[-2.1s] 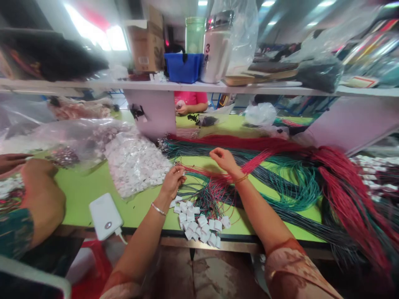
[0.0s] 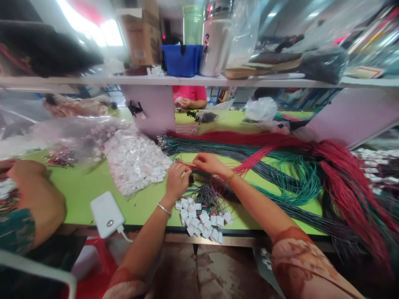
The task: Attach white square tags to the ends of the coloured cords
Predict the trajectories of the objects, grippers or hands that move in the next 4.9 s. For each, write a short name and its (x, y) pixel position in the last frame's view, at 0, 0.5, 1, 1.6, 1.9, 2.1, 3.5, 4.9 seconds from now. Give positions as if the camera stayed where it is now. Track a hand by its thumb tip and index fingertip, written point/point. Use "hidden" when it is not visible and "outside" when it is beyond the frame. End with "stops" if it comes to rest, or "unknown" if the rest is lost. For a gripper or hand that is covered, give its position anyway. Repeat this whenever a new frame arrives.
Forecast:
black tape roll: hidden hidden (194, 171) (203, 186) (201, 196) (203, 190) (218, 157) (218, 157)
left hand: (190, 170)/(189, 175) (194, 174)/(195, 176) (186, 173)/(186, 176) (192, 177)/(191, 182) (191, 176)/(190, 181) (185, 171)/(185, 176) (196, 184)/(198, 182) (180, 170)/(179, 167)
right hand: (193, 164)/(196, 167) (187, 176)/(192, 176) (194, 160)/(198, 162) (196, 178)/(201, 183) (191, 189)/(195, 199) unknown

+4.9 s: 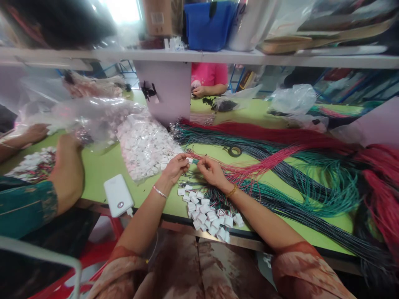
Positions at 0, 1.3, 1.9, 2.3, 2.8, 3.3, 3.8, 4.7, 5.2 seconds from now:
white square tag: (190, 161) (191, 167) (193, 169) (190, 170) (192, 167) stops
left hand: (191, 161)/(189, 158) (195, 163)/(190, 166) stops
right hand: (198, 166)/(199, 168) (199, 162)/(200, 167) (205, 160)/(205, 160) (190, 157)/(192, 159) (200, 166)/(205, 171) (200, 166)/(203, 170) (196, 171)/(200, 175) (199, 155)/(201, 159) (202, 171)/(202, 172)

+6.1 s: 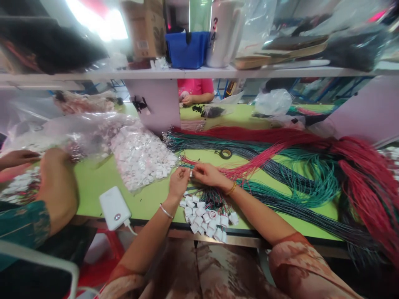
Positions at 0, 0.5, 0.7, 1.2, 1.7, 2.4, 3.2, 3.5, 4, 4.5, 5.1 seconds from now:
white square tag: hidden hidden hidden (170, 165) (181, 165) (178, 169) (181, 168) stops
left hand: (191, 169)/(190, 172) (214, 189)/(216, 192) (171, 168)/(171, 169) (171, 166)/(171, 164) (183, 161)/(179, 163) (182, 165)/(177, 169) (182, 165)/(180, 166) stops
right hand: (194, 172)/(198, 176) (190, 177)/(189, 179) (190, 172)/(189, 173) (186, 169)/(186, 172) (188, 169)/(189, 171) (189, 166)/(190, 169) (187, 161)/(187, 163) (186, 165)/(186, 166) (187, 165)/(192, 170) (186, 166)/(189, 172) (192, 160)/(192, 161)

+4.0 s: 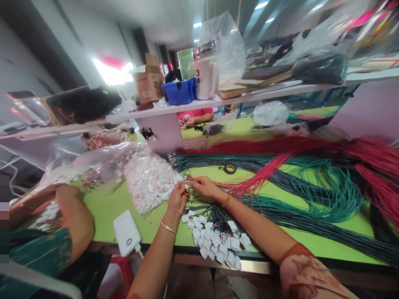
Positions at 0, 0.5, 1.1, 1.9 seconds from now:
right hand: (193, 184)/(198, 188) (191, 185)/(195, 191) (197, 179)/(198, 179) (186, 173)/(185, 175)

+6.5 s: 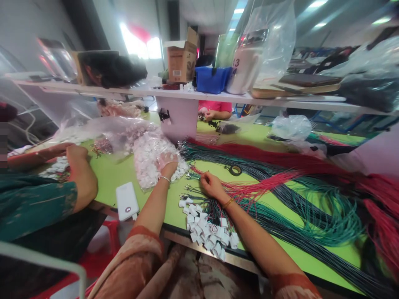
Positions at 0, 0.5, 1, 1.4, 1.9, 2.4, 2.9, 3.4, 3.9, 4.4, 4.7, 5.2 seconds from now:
white square tag: hidden hidden (189, 166) (198, 172) (199, 174) (198, 177) (192, 185) (195, 179) stops
left hand: (175, 156)/(170, 155) (176, 167)/(177, 163) (192, 169)/(190, 167) (201, 174)/(202, 168) (200, 173)/(201, 172) (201, 174)/(201, 175) (196, 183)/(194, 185) (197, 178)/(195, 174) stops
right hand: (202, 180)/(202, 181) (203, 180)/(202, 181) (203, 177)/(204, 179) (205, 173)/(207, 177) (204, 177)/(207, 181) (200, 178)/(202, 182) (201, 177)/(201, 177) (197, 170)/(199, 173) (203, 178)/(206, 183) (202, 177)/(205, 182) (201, 178)/(204, 183) (203, 180)/(204, 183)

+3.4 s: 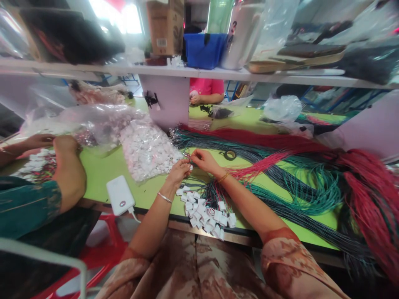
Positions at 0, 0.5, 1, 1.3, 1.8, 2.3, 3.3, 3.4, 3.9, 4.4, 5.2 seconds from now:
right hand: (192, 158)/(194, 161) (198, 165)/(202, 170) (198, 165)/(201, 169) (197, 166)/(200, 170) (199, 168)/(200, 170) (199, 168)/(200, 170) (191, 157)/(194, 160) (195, 157)/(196, 160) (198, 152)/(199, 154) (198, 163)/(198, 165) (201, 168)/(200, 169)

